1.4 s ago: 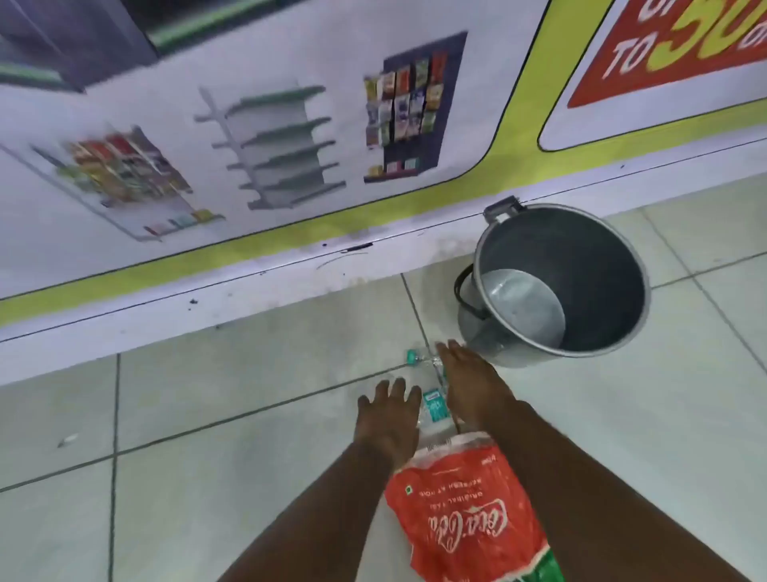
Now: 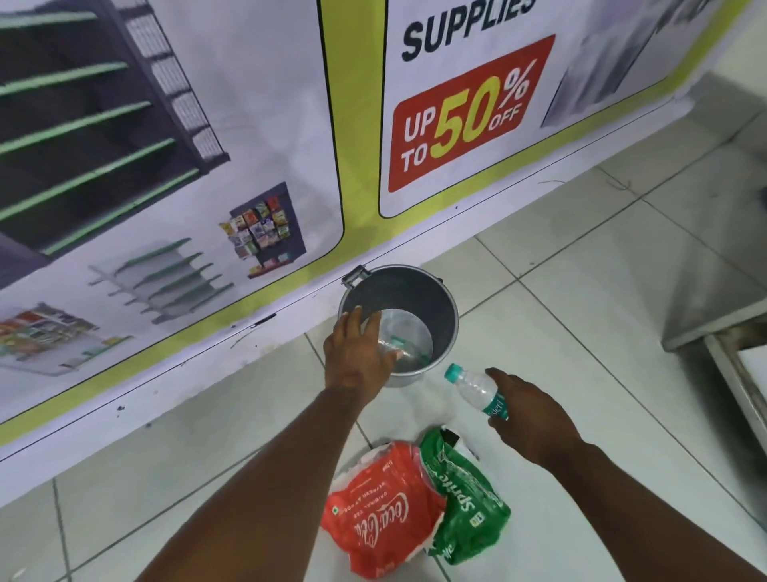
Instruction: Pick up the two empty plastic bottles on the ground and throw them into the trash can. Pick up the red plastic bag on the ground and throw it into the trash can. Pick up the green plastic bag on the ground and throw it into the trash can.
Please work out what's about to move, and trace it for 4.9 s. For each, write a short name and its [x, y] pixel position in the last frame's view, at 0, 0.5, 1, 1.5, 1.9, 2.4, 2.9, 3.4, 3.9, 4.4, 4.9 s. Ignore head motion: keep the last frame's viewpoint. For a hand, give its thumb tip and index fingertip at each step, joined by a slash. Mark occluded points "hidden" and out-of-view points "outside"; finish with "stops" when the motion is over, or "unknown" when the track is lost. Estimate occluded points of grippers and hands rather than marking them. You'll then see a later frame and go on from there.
clear plastic bottle with teal label: [479, 391] [425, 308] [370, 345] [370, 345] [370, 345] [370, 345] [370, 345] hidden hidden hidden hidden
red Coca-Cola plastic bag: [382, 509] [382, 509] [382, 509] [382, 509] [373, 513] [379, 489] [365, 445] [386, 358] [406, 311] stops
green Sprite plastic bag: [464, 497] [464, 497] [464, 497] [464, 497] [464, 497] [464, 497] [464, 497] [464, 497] [464, 497] [464, 497] [438, 513]
left hand: [396, 348]/[376, 309] [342, 376]/[326, 339] [350, 390]/[335, 352] [352, 466]/[344, 421] [354, 468]/[349, 424] [346, 475]/[300, 456] [365, 442]/[367, 423] [343, 464]/[318, 457] [325, 431]/[299, 387] [361, 469]/[347, 420] [363, 487]/[354, 442]
right hand: [489, 419]/[487, 370] [437, 337]/[440, 297] [428, 331]/[430, 279] [410, 488]/[418, 465] [400, 484]/[419, 466] [406, 485]/[394, 463] [354, 447]/[384, 421] [419, 386]/[423, 374] [401, 373]/[381, 327] [438, 538]/[463, 452] [432, 530]/[423, 481]

